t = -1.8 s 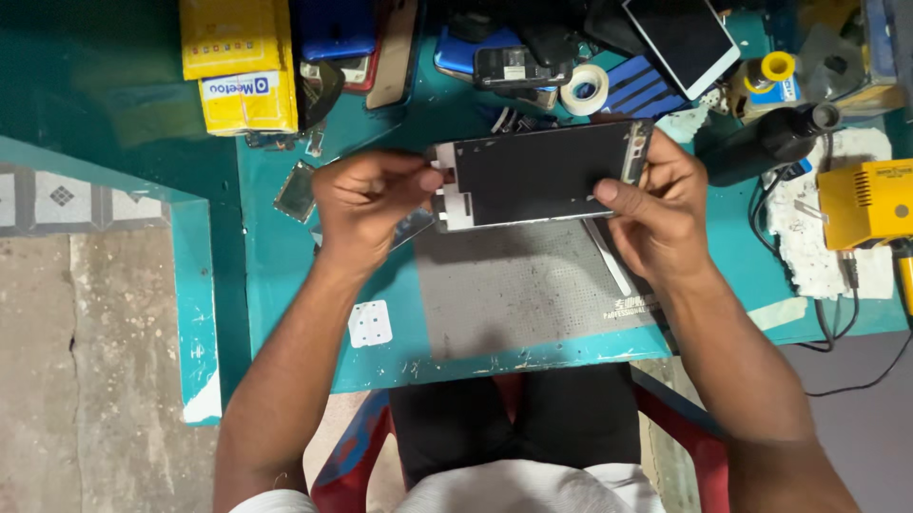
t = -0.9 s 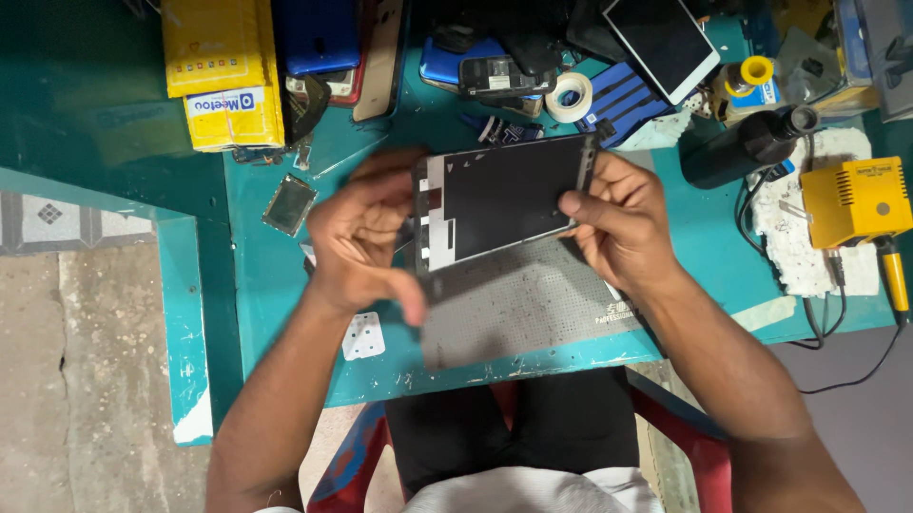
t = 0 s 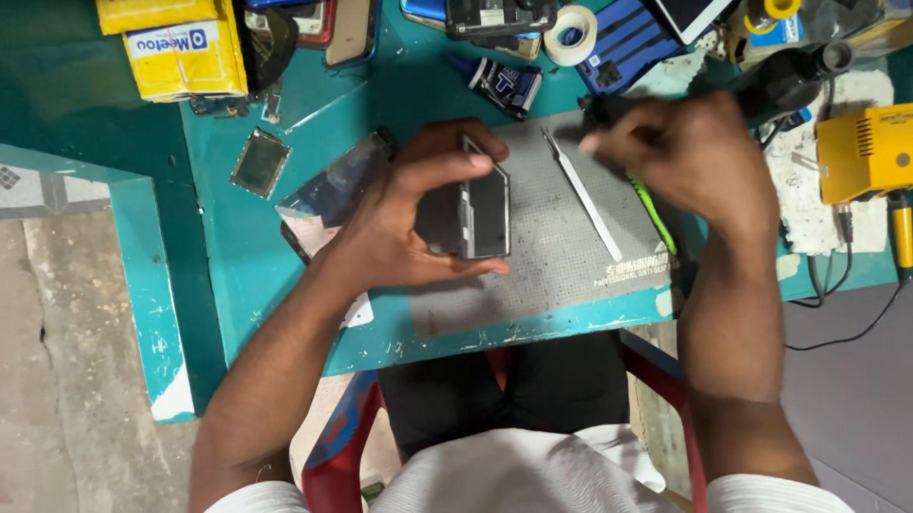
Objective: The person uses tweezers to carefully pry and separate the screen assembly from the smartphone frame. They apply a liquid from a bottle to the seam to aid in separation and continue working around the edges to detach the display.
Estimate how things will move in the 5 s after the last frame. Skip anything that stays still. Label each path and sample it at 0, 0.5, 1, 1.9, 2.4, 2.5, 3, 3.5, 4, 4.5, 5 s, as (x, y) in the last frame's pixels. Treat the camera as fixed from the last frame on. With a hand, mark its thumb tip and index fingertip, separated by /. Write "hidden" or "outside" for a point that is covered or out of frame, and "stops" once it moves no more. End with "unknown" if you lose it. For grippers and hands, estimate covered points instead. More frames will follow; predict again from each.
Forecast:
black smartphone frame: (482, 200) (496, 227) (503, 266) (475, 270) (475, 272) (477, 273) (479, 268) (485, 269) stops
metal tweezers: (582, 197) (638, 226) (629, 325) (555, 341) (554, 344) (553, 344) (544, 304) stops
left hand: (504, 274)/(476, 165) (507, 290)/(496, 198) (512, 319)/(505, 246) (506, 314)/(461, 253) (507, 316)/(465, 255) (507, 316)/(465, 255) (511, 315)/(472, 251) (511, 318)/(485, 250) (512, 325)/(479, 249) (515, 319)/(491, 246) (515, 316)/(490, 242)
right hand: (588, 143)/(614, 140) (625, 203)/(645, 138) (610, 327)/(606, 282) (539, 342)/(546, 319) (535, 343)/(544, 321) (534, 343)/(541, 322) (525, 293)/(526, 270) (527, 294)/(528, 272) (523, 292)/(522, 269) (522, 298)/(519, 272) (526, 299)/(526, 277)

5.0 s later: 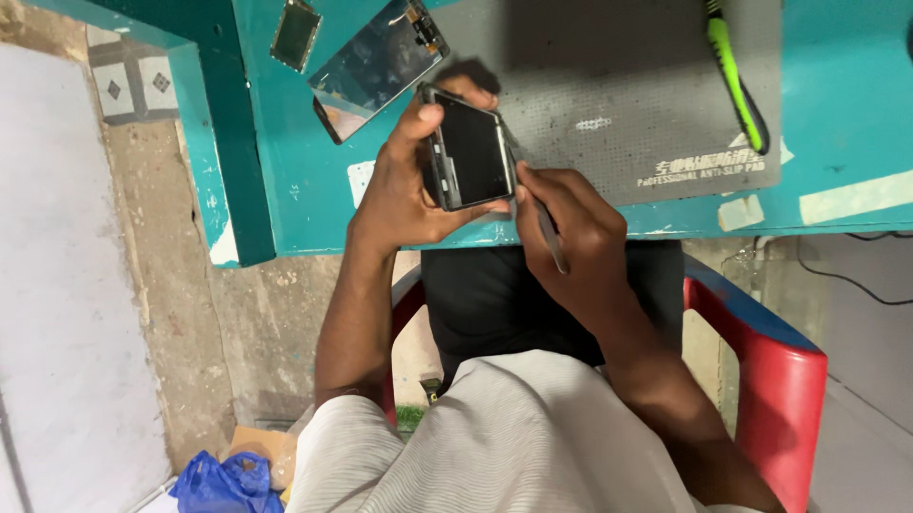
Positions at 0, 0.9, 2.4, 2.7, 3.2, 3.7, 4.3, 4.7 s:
black smartphone frame: (466, 148) (462, 149) (495, 233) (487, 230) (454, 179) (431, 198) (435, 206) (440, 184)
metal tweezers: (535, 204) (546, 240) (589, 244) (552, 256) (541, 246) (519, 253) (524, 227) (532, 218)
left hand: (510, 215)/(442, 108) (508, 220)/(435, 117) (500, 318)/(500, 204) (492, 305)/(491, 199) (499, 225)/(403, 129) (483, 242)/(378, 154) (488, 245)/(380, 166) (490, 223)/(391, 145)
right hand: (525, 199)/(524, 174) (530, 231)/(531, 206) (569, 235)/(558, 216) (538, 252)/(535, 228) (524, 237)/(525, 212) (505, 249)/(504, 218) (508, 223)/(509, 191) (523, 205)/(520, 178)

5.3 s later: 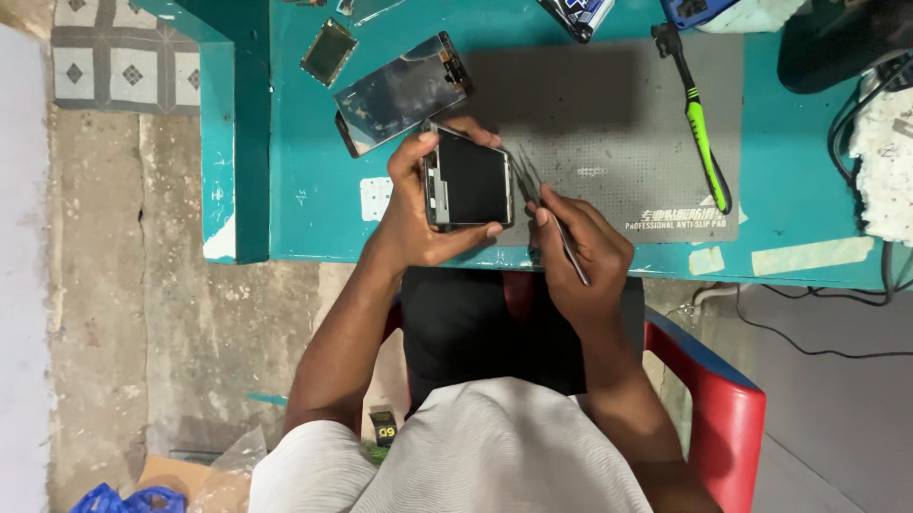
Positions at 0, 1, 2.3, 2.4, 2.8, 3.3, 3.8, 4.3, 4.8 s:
black smartphone frame: (468, 180) (474, 181) (457, 205) (452, 199) (469, 202) (488, 176) (488, 206) (485, 193) (488, 176)
metal tweezers: (551, 219) (552, 219) (552, 241) (552, 242) (531, 273) (542, 274) (530, 281) (537, 277) (563, 281)
left hand: (505, 226)/(432, 136) (508, 232)/(438, 138) (492, 255)/(412, 145) (486, 252)/(400, 123) (491, 263)/(435, 112) (510, 244)/(440, 92) (504, 290)/(506, 134) (509, 275)/(494, 135) (512, 271)/(489, 112)
right hand: (543, 211)/(544, 184) (542, 219)/(544, 192) (540, 234)/(540, 207) (544, 234)/(541, 205) (499, 280)/(501, 241) (529, 262)/(529, 244) (504, 277)/(509, 256) (511, 276)/(523, 247) (558, 274)/(562, 244)

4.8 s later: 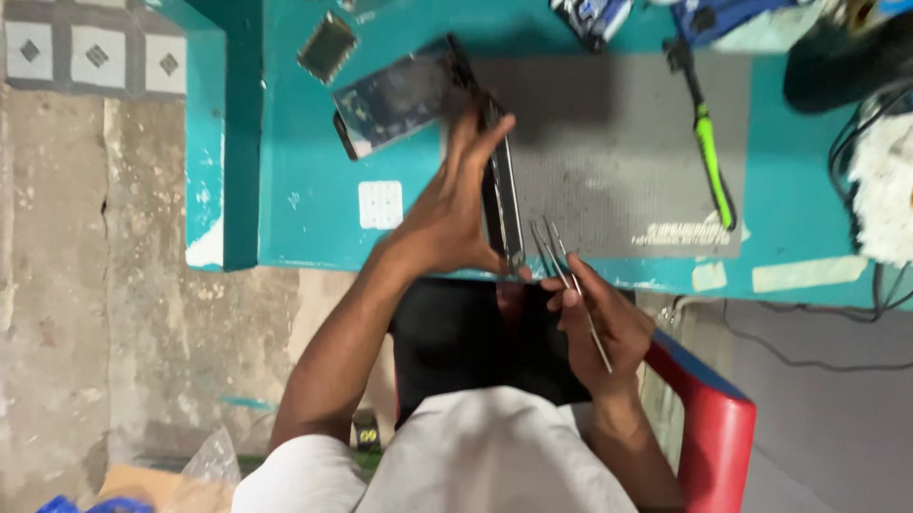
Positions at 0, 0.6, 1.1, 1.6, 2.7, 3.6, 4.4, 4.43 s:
black smartphone frame: (499, 185) (485, 173) (491, 167) (490, 171) (480, 156) stops
metal tweezers: (575, 295) (572, 310) (569, 300) (572, 299) (551, 295) (538, 294) (565, 302) (564, 301)
left hand: (521, 281)/(503, 120) (520, 261)/(480, 138) (523, 255)/(486, 138) (522, 258)/(490, 154) (507, 251)/(461, 119) (506, 250)/(461, 112) (513, 253)/(468, 110) (513, 252)/(468, 108)
right hand: (570, 288)/(575, 256) (559, 307)/(567, 276) (562, 299)/(567, 269) (561, 295)/(562, 268) (537, 291)/(545, 267) (524, 290)/(531, 270) (552, 296)/(558, 269) (553, 297)/(558, 268)

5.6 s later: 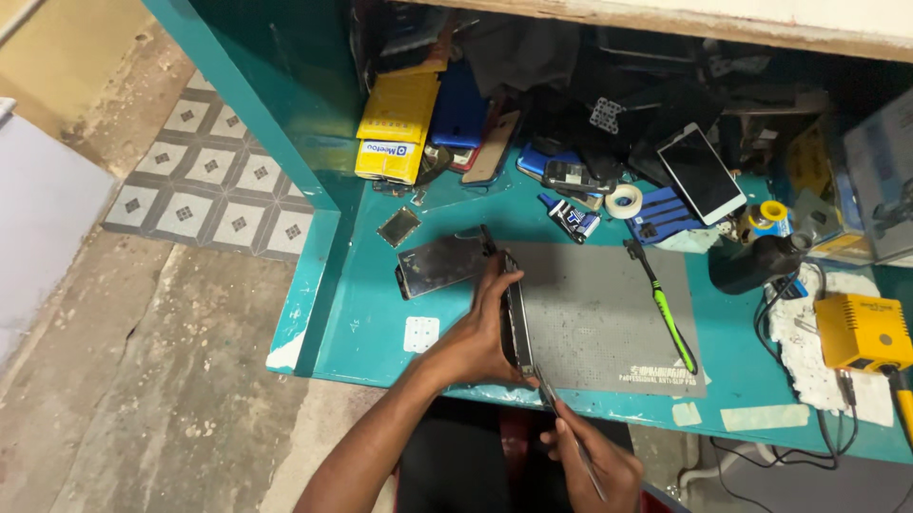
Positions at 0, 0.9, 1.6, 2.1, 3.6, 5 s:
metal tweezers: (569, 433) (566, 424) (563, 415) (571, 405) (582, 397) (590, 411)
left hand: (530, 390)/(513, 268) (533, 386)/(513, 266) (533, 384)/(512, 263) (537, 376)/(516, 269) (540, 366)/(513, 276) (539, 367)/(518, 285)
right hand: (560, 424)/(563, 399) (557, 414)/(558, 390) (552, 409)/(557, 385) (561, 398)/(565, 377) (577, 394)/(576, 376) (586, 401)/(584, 386)

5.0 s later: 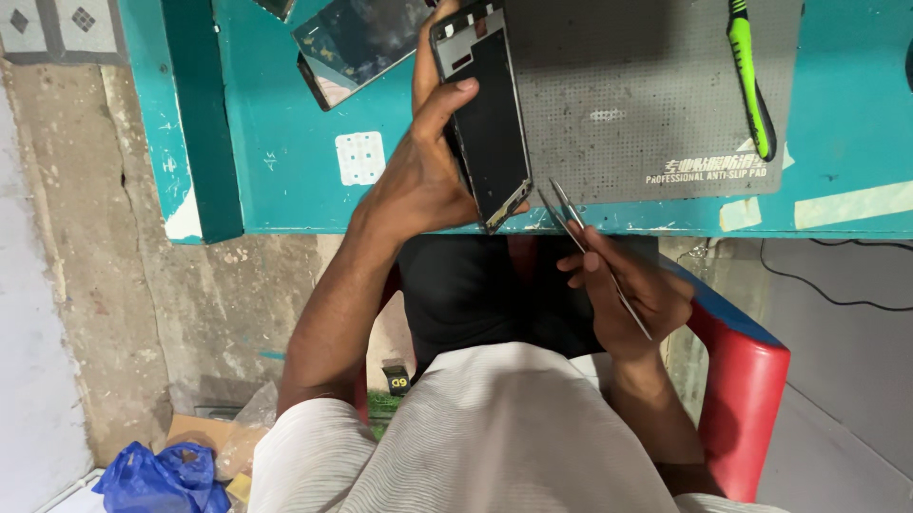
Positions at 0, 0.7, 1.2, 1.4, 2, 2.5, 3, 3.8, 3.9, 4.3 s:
black smartphone frame: (485, 114) (488, 116) (491, 117) (489, 117) (496, 151) (464, 182) (466, 181) (480, 192) stops
metal tweezers: (598, 261) (608, 249) (610, 250) (615, 246) (616, 242) (613, 245) (600, 247) (599, 237) (592, 240) (588, 236)
left hand: (529, 199)/(463, 87) (535, 199)/(471, 94) (538, 203)/(478, 90) (536, 201)/(471, 86) (527, 217)/(461, 149) (513, 233)/(425, 191) (509, 239)/(431, 178) (519, 251)/(455, 195) stops
right hand: (594, 247)/(593, 226) (599, 238)/(596, 217) (602, 239)/(599, 218) (610, 235)/(610, 212) (610, 228)/(611, 200) (604, 231)/(605, 203) (585, 244)/(603, 210) (588, 241)/(608, 209) (580, 240)/(598, 213) (571, 238)/(593, 213)

